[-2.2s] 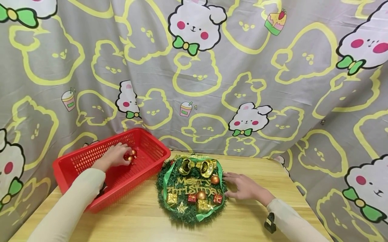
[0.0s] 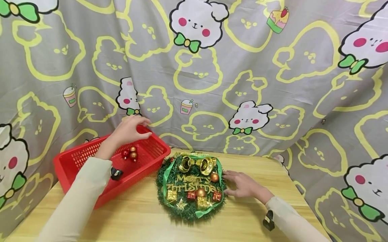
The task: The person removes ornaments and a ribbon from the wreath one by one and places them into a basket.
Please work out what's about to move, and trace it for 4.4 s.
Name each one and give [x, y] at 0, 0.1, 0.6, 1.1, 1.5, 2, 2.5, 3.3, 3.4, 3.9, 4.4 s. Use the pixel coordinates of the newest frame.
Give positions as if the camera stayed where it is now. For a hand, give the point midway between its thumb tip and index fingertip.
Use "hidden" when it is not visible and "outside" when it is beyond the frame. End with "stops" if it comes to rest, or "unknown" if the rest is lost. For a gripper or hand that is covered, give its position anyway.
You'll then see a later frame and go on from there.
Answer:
gold ball ornament: [201, 193] [201, 193] [201, 193] [201, 193] [201, 193] [201, 193] [201, 192] [201, 180] [200, 178] [196, 170] [188, 160]
left hand: [149, 130] [155, 131] [192, 158] [204, 185] [203, 193] [200, 197] [201, 197] [203, 184] [202, 182] [199, 172] [190, 162]

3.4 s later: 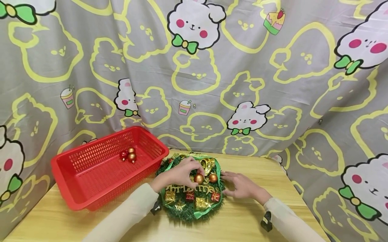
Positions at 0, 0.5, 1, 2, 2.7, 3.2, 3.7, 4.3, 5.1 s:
gold ball ornament: [199, 179] [195, 170] [186, 161] [161, 137] [144, 132] [140, 137] [140, 141] [139, 146] [138, 150]
left hand: [201, 182] [197, 173] [188, 163] [163, 139] [144, 132] [139, 138] [140, 143] [139, 147] [138, 152]

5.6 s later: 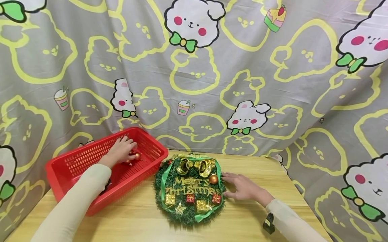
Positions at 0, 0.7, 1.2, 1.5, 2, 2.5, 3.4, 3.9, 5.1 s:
left hand: [135, 154] [134, 150] [135, 143] [139, 139] [153, 135] [180, 143] [218, 164] [219, 175] [216, 182]

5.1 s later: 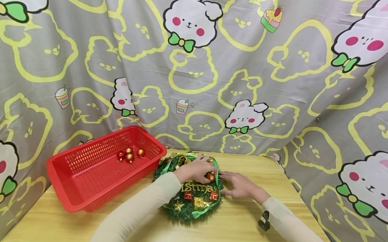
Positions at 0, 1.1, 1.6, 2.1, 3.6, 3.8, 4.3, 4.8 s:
gold ball ornament: [211, 177] [213, 173] [211, 170] [203, 161] [142, 133] [136, 133] [121, 134] [113, 141]
left hand: [213, 180] [215, 177] [213, 173] [206, 162] [143, 134] [135, 133] [121, 135] [113, 143]

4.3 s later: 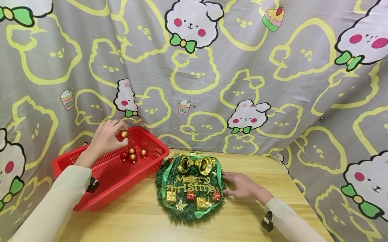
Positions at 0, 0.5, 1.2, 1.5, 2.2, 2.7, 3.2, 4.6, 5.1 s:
gold ball ornament: [124, 134] [116, 141] [117, 151] [117, 154] [117, 158] [116, 159] stops
left hand: [124, 135] [116, 143] [117, 154] [118, 156] [118, 160] [116, 162] [116, 163] [132, 140] [148, 133]

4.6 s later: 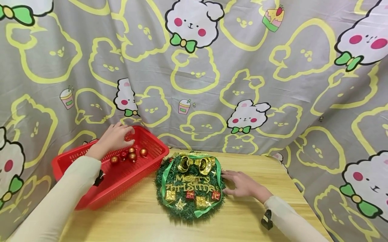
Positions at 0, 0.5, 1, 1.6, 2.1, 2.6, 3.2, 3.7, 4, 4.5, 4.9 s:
green satin ribbon: [218, 166] [218, 166] [218, 166] [218, 166] [218, 166] [218, 166] [218, 166] [218, 166] [217, 165] [215, 156] [210, 154]
left hand: [132, 139] [147, 133] [168, 133] [192, 145] [199, 153] [198, 155] [192, 160] [192, 158] [194, 156] [198, 149] [197, 145]

